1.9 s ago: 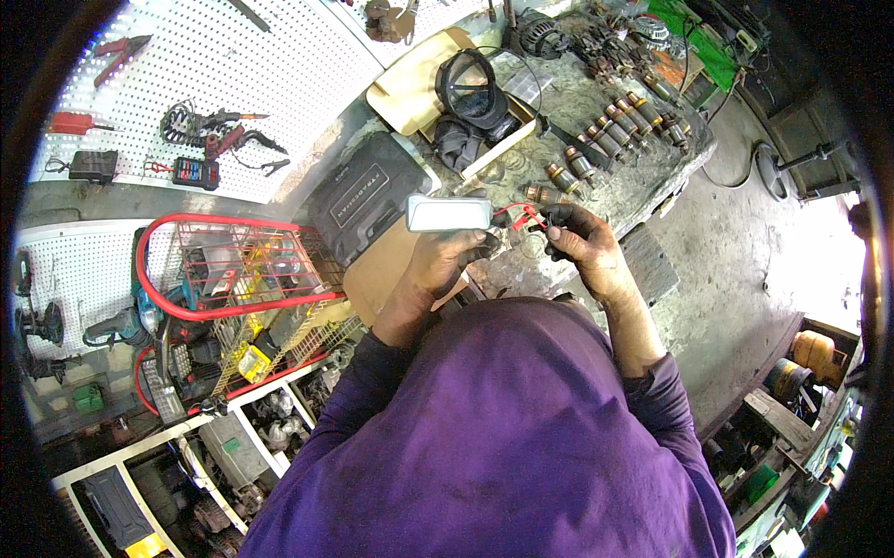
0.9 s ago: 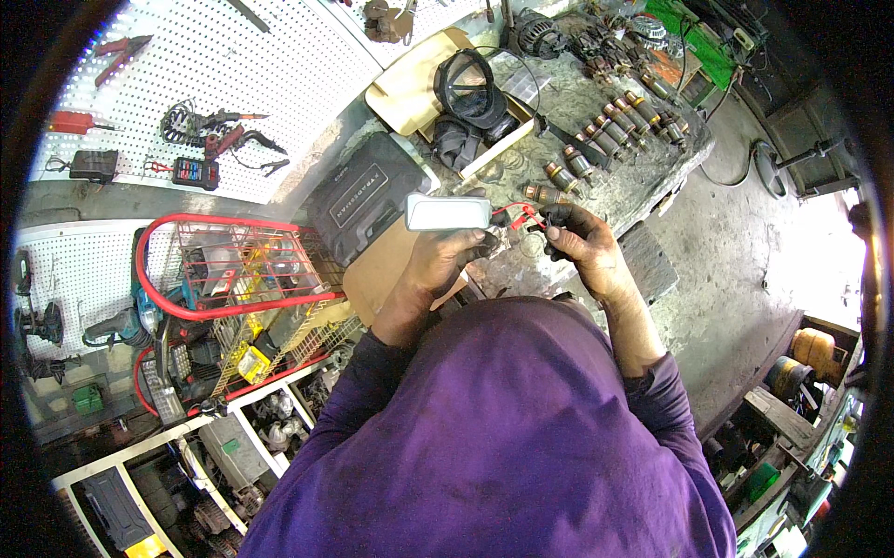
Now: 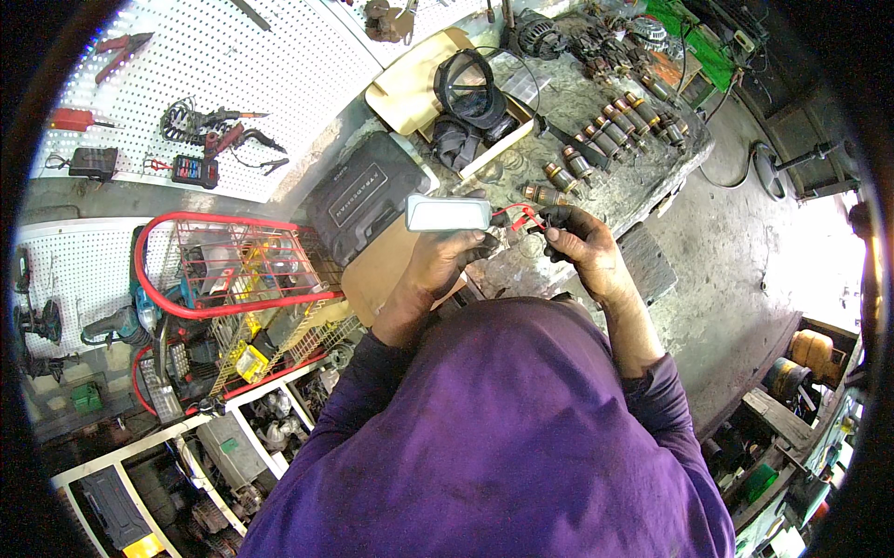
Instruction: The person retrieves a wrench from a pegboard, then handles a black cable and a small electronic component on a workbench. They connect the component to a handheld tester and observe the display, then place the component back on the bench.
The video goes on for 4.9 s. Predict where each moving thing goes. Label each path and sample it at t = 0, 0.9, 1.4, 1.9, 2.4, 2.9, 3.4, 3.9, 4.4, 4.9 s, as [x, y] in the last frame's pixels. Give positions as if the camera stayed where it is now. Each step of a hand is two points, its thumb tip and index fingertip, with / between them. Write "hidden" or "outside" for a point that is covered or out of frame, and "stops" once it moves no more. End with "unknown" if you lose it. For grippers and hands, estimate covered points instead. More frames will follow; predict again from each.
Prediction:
handheld battery tester with red and black leads: [448, 213] [447, 211] [445, 210] [443, 198] [453, 188] [468, 188] [468, 190] stops
right hand: [546, 231]/[542, 217] [544, 231]/[539, 216] [543, 232]/[538, 218] [537, 241]/[521, 220] [521, 256]/[511, 239] [523, 254]/[514, 238] [517, 259]/[514, 235] stops

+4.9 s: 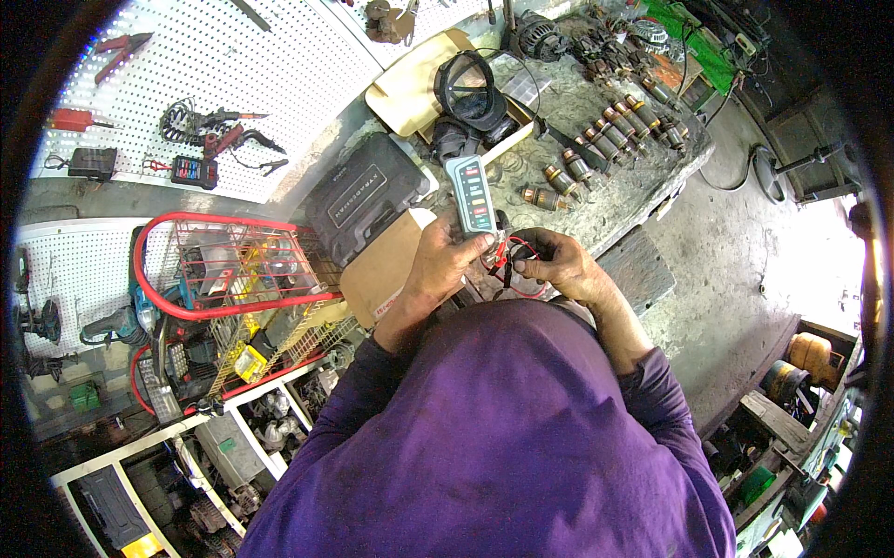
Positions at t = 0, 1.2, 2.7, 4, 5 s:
right hand: [517, 270]/[515, 240] [515, 267]/[514, 242] [518, 266]/[517, 243] [537, 244]/[522, 236] [536, 249]/[525, 239]

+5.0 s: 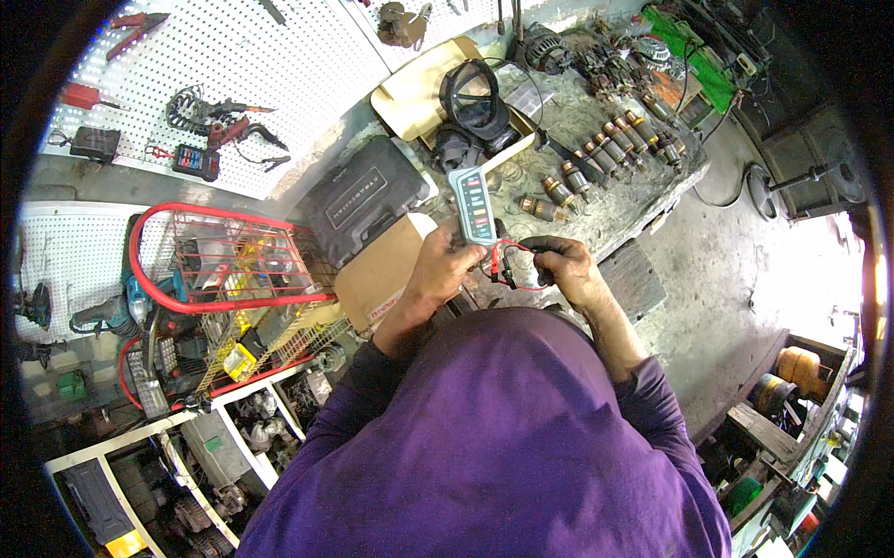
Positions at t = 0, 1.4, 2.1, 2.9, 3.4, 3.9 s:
handheld battery tester with red and black leads: [474, 206] [439, 244] [338, 192] [300, 86] stops
left hand: [482, 247]/[487, 228] [463, 258]/[461, 229] [324, 138]/[336, 137] [242, 55]/[250, 52] [416, 288]/[415, 284] [431, 266]/[425, 258]
right hand: [536, 257]/[524, 248] [486, 233]/[464, 199] [557, 277]/[561, 253] [609, 335]/[610, 334] [602, 346]/[602, 347] [619, 347]/[622, 342]

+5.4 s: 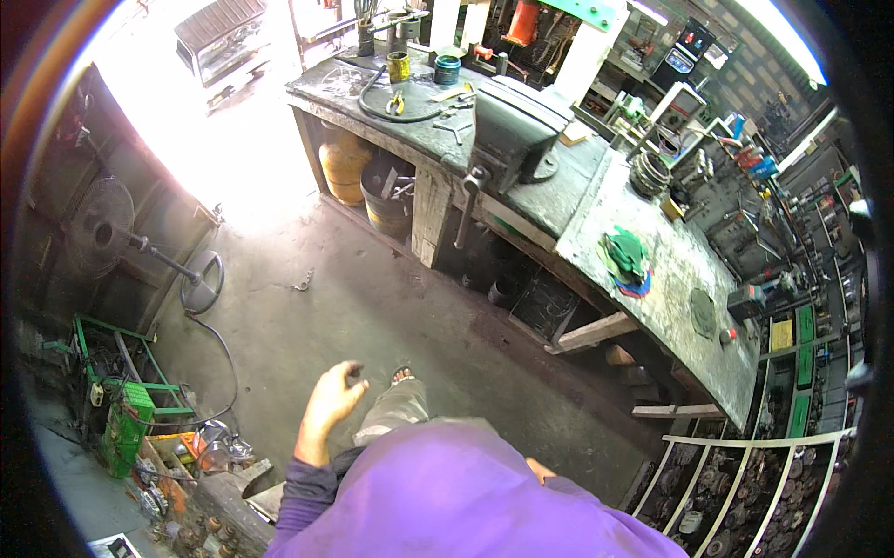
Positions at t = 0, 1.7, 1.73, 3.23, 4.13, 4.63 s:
thick black cable: [369, 109] [282, 93] [275, 97] [282, 61] [296, 67] [285, 80]
thin orange wire: hidden [327, 59] [327, 59] [273, 84] [298, 81] [296, 91]
dark metal socket tool: hidden [453, 105] [453, 105] [453, 105] [427, 79] [430, 52]
left hand: [365, 384]/[358, 366] [263, 130]/[262, 125] [256, 136]/[253, 132] [255, 101]/[253, 101] [271, 107]/[266, 105] [270, 119]/[266, 113]
right hand: [513, 462]/[516, 464] [315, 99]/[321, 97] [322, 98]/[329, 96] [383, 107]/[394, 108] [425, 79]/[428, 82] [425, 54]/[430, 52]

